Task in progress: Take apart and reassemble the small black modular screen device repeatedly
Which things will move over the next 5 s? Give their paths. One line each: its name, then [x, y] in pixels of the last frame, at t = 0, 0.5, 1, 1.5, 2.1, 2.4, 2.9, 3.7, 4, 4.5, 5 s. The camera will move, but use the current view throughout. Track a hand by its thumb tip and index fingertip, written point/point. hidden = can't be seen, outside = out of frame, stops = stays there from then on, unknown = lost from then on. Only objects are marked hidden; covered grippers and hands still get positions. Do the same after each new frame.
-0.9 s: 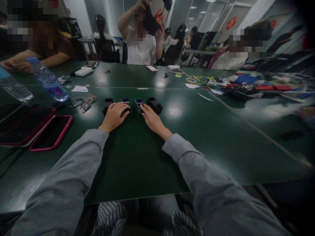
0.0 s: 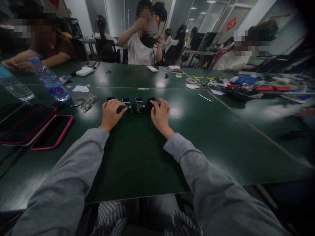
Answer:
left hand: [125, 108]/[124, 105] [127, 112]/[128, 107] [120, 105]/[121, 103] [116, 104]/[118, 102] [127, 112]/[129, 107] [128, 111]/[128, 107] [117, 109]/[121, 103] [115, 109]/[119, 104] [116, 108]/[120, 104] [127, 110]/[127, 106] [126, 111]/[129, 106]
right hand: [154, 109]/[150, 102] [153, 111]/[150, 102] [149, 112]/[145, 104] [145, 116]/[141, 107] [144, 116]/[140, 107] [144, 116]/[140, 107] [150, 112]/[149, 104] [150, 114]/[149, 107] [149, 114]/[148, 106] [146, 116]/[143, 107] [146, 115]/[144, 106]

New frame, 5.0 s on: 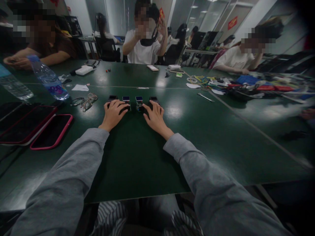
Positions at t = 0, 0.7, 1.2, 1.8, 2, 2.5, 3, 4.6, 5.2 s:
black plastic device casing: [154, 102] [152, 103] [152, 103] [152, 103] [152, 103] [152, 103] [151, 105] [154, 104] [188, 133]
left hand: [126, 110]/[129, 105] [108, 102]/[109, 95] [107, 111]/[109, 107] stops
right hand: [146, 114]/[144, 105] [150, 110]/[152, 101] [149, 114]/[150, 104] [149, 115]/[150, 103] [149, 115]/[150, 104] [149, 115]/[151, 104] [152, 113]/[151, 104] [155, 106]/[158, 101] [198, 141]/[199, 126]

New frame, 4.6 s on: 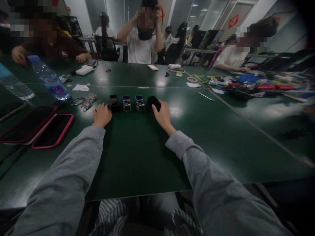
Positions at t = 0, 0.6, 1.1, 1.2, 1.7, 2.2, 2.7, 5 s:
black plastic device casing: [154, 104] [187, 132] [257, 143] stops
right hand: [155, 105]/[158, 100] [198, 140]/[199, 125] [209, 128]/[218, 114] [185, 124]/[190, 112] [140, 112]/[140, 107] [145, 107]/[143, 103] [142, 110]/[142, 105] unknown

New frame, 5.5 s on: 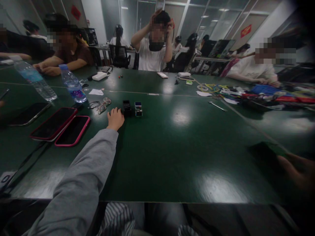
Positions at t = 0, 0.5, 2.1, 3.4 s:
black plastic device casing: [127, 108] [127, 108] [129, 109] [139, 112]
green circuit board with screen: [138, 109] [138, 109] [144, 113] [288, 164]
green circuit board with screen: hidden [248, 140] [127, 134] [127, 134]
black plastic device casing: [256, 149] [245, 143] [128, 136] [128, 136]
left hand: [122, 114]/[121, 110] [122, 114]/[121, 110] [124, 114]/[130, 105] [133, 117]/[135, 110]

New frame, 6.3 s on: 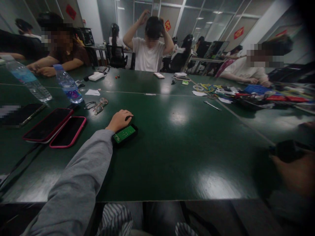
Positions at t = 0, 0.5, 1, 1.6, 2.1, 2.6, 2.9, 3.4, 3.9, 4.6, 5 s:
black plastic device casing: hidden [215, 128] [137, 109] [135, 108] [132, 109] [133, 110] [133, 110] [136, 113] [139, 114] [141, 116] [141, 116]
green circuit board with screen: [124, 134] [124, 134] [124, 134] [128, 129] [154, 112] [156, 111] [155, 111] [157, 111] [148, 113] stops
black plastic device casing: [125, 136] [125, 136] [125, 136] [129, 133] [154, 115] [156, 114] [155, 114] [156, 114] [149, 117] stops
left hand: [131, 118]/[134, 116] [132, 118]/[134, 116] [129, 109]/[128, 104] [131, 115]/[133, 107] [129, 113]/[129, 107] [129, 111]/[129, 103] [129, 111]/[130, 106] [133, 111]/[132, 110] [137, 113]/[135, 104] [137, 115]/[138, 107] [139, 114]/[138, 107]

